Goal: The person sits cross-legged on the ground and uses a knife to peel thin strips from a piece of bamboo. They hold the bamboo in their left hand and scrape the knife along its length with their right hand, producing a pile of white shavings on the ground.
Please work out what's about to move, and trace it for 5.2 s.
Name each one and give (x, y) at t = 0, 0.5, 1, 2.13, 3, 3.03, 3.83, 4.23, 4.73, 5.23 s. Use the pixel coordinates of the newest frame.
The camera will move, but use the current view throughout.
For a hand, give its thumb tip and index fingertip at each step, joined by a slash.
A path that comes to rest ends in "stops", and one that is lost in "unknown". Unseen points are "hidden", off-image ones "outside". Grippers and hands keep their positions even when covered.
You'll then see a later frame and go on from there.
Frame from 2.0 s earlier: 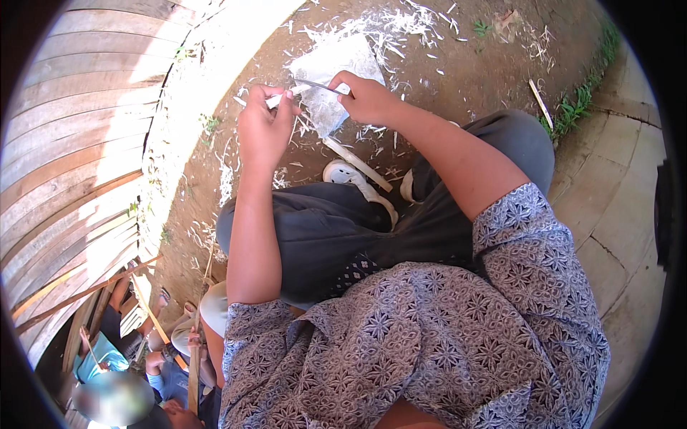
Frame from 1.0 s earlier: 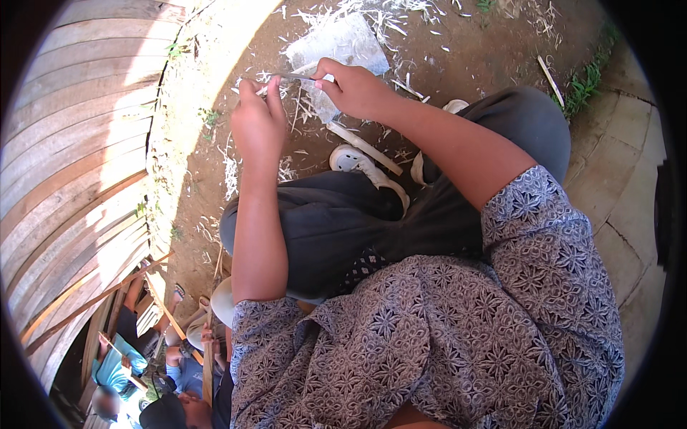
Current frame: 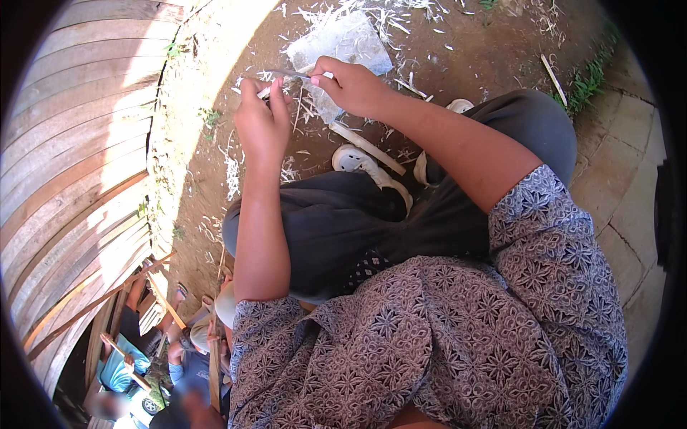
knife with white handle: (304, 75) (309, 74) (304, 70) (313, 67) (315, 67) (314, 67) (312, 63) (320, 61) (307, 64) (321, 61)
pale bamboo stick: (274, 88) (267, 87) (274, 75) stops
left hand: (278, 82)/(271, 90) (266, 84)/(259, 95) (273, 70)/(264, 81) (282, 70)/(272, 78) (279, 70)/(269, 80) (280, 69)/(269, 80) (278, 68)/(267, 81) (284, 70)/(274, 81) (278, 70)/(270, 78) (278, 75)/(269, 80)
right hand: (313, 81)/(316, 79) (319, 81)/(324, 77) (311, 75)/(316, 72) (319, 75)/(328, 74) (319, 75)/(328, 72) (327, 74)/(336, 72) (319, 71)/(327, 69) (333, 70)/(344, 68) (314, 71)/(325, 70) (334, 69)/(344, 67)

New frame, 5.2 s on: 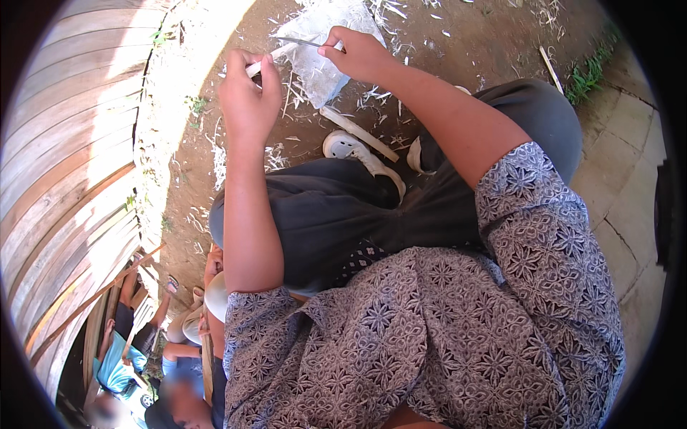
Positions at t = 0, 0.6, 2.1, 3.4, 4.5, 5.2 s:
knife with white handle: (315, 44) (312, 47) (319, 43) (310, 46) (351, 48) (345, 45)
right hand: (328, 52)/(338, 50) (320, 55)/(328, 55) (325, 49)/(335, 51) (319, 51)/(330, 53) (347, 54)/(357, 53) (347, 52)/(358, 53)

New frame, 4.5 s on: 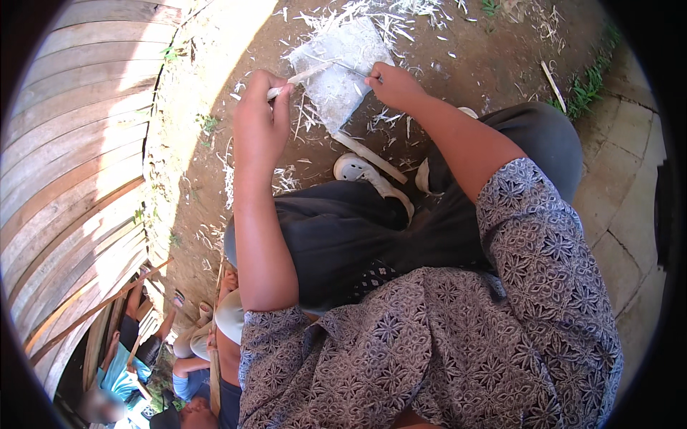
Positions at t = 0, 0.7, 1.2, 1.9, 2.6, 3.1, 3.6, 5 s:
knife with white handle: (360, 72) (354, 68) (347, 69) (345, 71) (313, 61) (336, 63) (355, 69) (339, 62)
left hand: (288, 87)/(278, 89) (285, 84)/(277, 87) (288, 84)/(279, 87) (283, 80)/(272, 84) (282, 78)/(271, 81) (279, 83)/(270, 84) (275, 79)/(267, 82) (269, 82)/(261, 89)
right hand: (356, 77)/(365, 77) (356, 76)/(366, 77) (348, 77)/(353, 79) (349, 83)/(351, 74) (338, 76)/(328, 66) (343, 73)/(339, 65) (363, 80)/(361, 72) (342, 73)/(346, 68)

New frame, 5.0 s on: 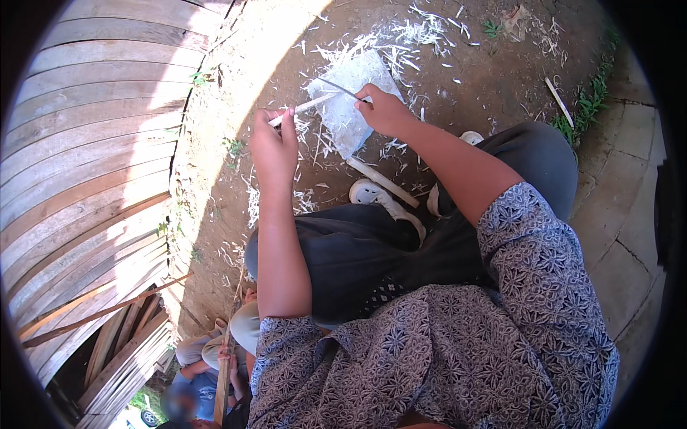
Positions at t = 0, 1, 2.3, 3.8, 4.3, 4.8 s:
knife with white handle: (352, 94) (355, 103) (349, 86) (361, 93) (378, 103) (373, 104)
pale bamboo stick: (299, 108) (291, 112) (319, 70) (315, 84) (311, 81) (320, 88)
left hand: (289, 112)/(283, 119) (285, 111)/(279, 119) (318, 68)/(312, 62) (299, 74)/(287, 74) (294, 73)/(281, 73) (307, 77)/(295, 75)
right hand: (355, 105)/(359, 99) (362, 113)/(367, 107) (353, 93)/(359, 85) (371, 107)/(377, 98) (380, 113)/(386, 105) (375, 112)/(379, 107)

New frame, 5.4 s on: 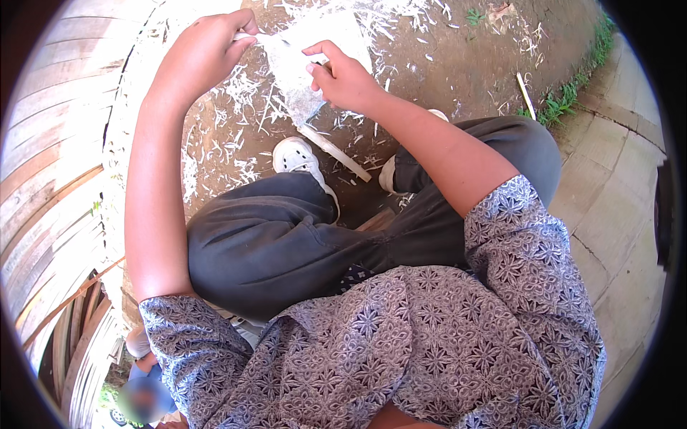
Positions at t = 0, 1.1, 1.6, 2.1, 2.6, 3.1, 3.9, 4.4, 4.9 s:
knife with white handle: (309, 61) (324, 63) (334, 51) (312, 33) (309, 29) outside (297, 53) (328, 61) (307, 56)
pale bamboo stick: (268, 41) (270, 44) (259, 41) (277, 50) (259, 54) (264, 44) (281, 44) (274, 40) (270, 40)
left hand: (253, 33)/(248, 29) (251, 36)/(245, 34) (242, 39)/(237, 34) (254, 55)/(256, 47) (241, 58)/(244, 45) (244, 50)/(241, 46) (270, 31)/(254, 36) (258, 25)/(243, 30) (260, 25)/(241, 34)
right hand: (309, 67)/(306, 56) (329, 76)/(332, 68) (336, 67)/(343, 59) (309, 49)/(316, 54) (309, 45)/(319, 46) outside (301, 63)/(296, 47) (335, 70)/(331, 57) (320, 69)/(316, 55)

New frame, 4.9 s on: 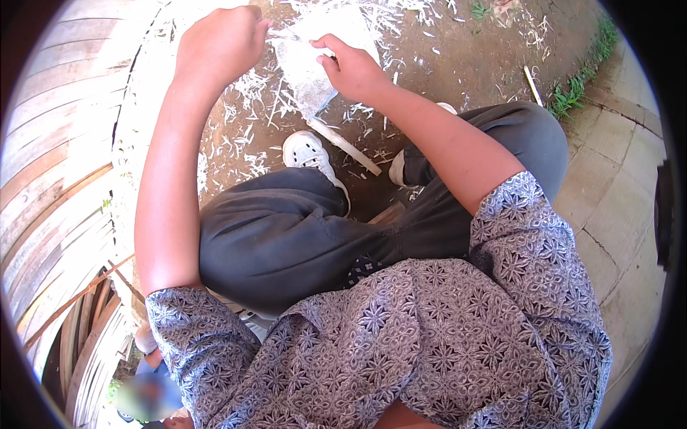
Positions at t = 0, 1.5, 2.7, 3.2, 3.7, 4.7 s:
knife with white handle: (316, 50) (343, 58) (313, 50) (348, 64) (324, 49) (351, 62)
left hand: (268, 19)/(250, 29) (260, 21)/(246, 27) (265, 25)/(252, 26) (260, 24)/(252, 23) (269, 37)/(262, 28) (258, 37)/(254, 27)
right hand: (329, 63)/(325, 50) (347, 70)/(344, 59) (322, 59)/(314, 48) (347, 68)/(343, 58) (330, 59)/(324, 50) (355, 68)/(352, 58)

